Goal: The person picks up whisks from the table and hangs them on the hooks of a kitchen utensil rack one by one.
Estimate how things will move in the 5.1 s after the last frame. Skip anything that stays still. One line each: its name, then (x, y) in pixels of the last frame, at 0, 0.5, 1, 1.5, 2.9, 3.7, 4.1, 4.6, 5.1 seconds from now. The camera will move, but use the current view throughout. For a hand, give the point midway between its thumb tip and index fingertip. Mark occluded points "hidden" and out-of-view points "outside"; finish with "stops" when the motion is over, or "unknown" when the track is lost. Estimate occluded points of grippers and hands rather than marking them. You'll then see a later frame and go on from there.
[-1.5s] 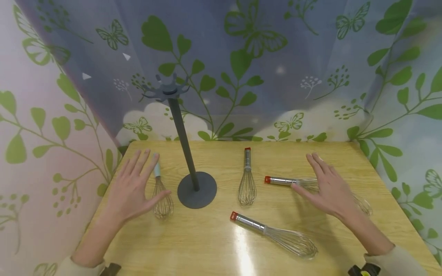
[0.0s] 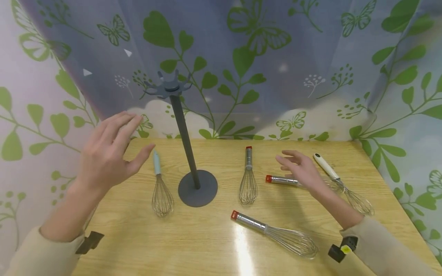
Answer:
steel whisk with red handle tip: (249, 172) (249, 172) (249, 172) (249, 172) (249, 172) (248, 172) (249, 174) (249, 170) (248, 163)
left hand: (150, 131) (147, 113) (154, 105) (160, 101) (167, 102) (168, 102) (168, 102) (167, 101) (161, 97)
right hand: (277, 152) (269, 150) (262, 148) (259, 149) (251, 154) (248, 155) (248, 157) (247, 152) (246, 145)

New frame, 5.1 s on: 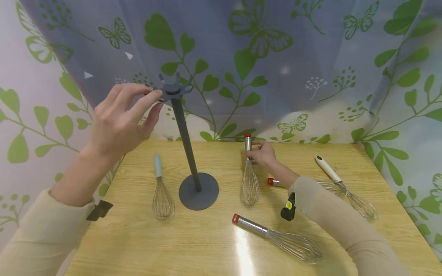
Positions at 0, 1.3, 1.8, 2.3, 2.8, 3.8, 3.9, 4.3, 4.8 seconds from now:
steel whisk with red handle tip: (249, 166) (239, 162) (235, 162) (231, 163) (226, 164) (217, 164) (217, 164) (213, 164) (212, 161)
right hand: (247, 147) (237, 142) (233, 142) (229, 141) (224, 142) (215, 140) (214, 141) (211, 140) (209, 137)

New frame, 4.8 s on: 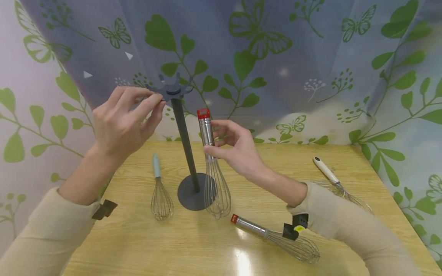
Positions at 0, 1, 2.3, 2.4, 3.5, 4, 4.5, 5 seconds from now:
steel whisk with red handle tip: (211, 161) (209, 155) (201, 152) (201, 152) (205, 152) (205, 151) (205, 153) (198, 151)
right hand: (208, 137) (204, 128) (195, 125) (195, 125) (195, 124) (196, 123) (195, 125) (192, 126)

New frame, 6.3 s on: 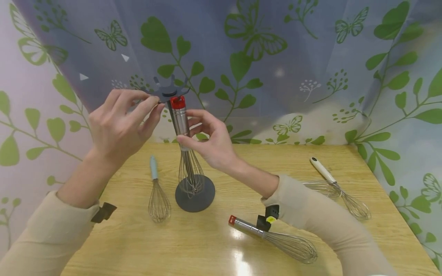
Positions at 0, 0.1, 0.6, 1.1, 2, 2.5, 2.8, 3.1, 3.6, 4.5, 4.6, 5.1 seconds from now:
steel whisk with red handle tip: (186, 147) (186, 147) (184, 144) (185, 142) (186, 139) stops
right hand: (183, 127) (183, 127) (183, 126) (183, 126) (183, 126) (191, 126) (199, 133) (206, 143) (216, 153) (234, 170) (235, 175) (236, 190)

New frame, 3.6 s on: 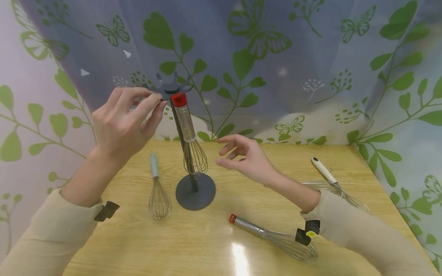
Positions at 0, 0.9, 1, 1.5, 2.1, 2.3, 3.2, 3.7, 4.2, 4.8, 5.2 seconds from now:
right hand: (218, 151) (236, 170) (236, 174) (237, 189) (240, 200) (241, 204) (241, 214) (241, 217) stops

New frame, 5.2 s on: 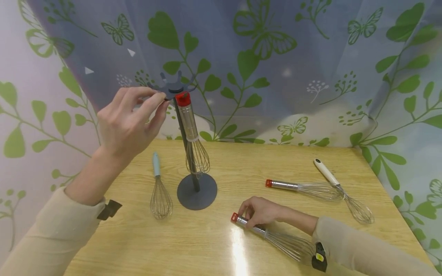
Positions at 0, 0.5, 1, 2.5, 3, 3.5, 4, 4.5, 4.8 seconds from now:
steel whisk with red handle tip: (270, 237) (270, 237) (271, 235) (260, 222) (256, 217) (251, 209) (244, 200) (237, 194) (234, 188)
right hand: (242, 219) (241, 220) (243, 217) (237, 199) (237, 192) (233, 182) (230, 174) (226, 166) (225, 160)

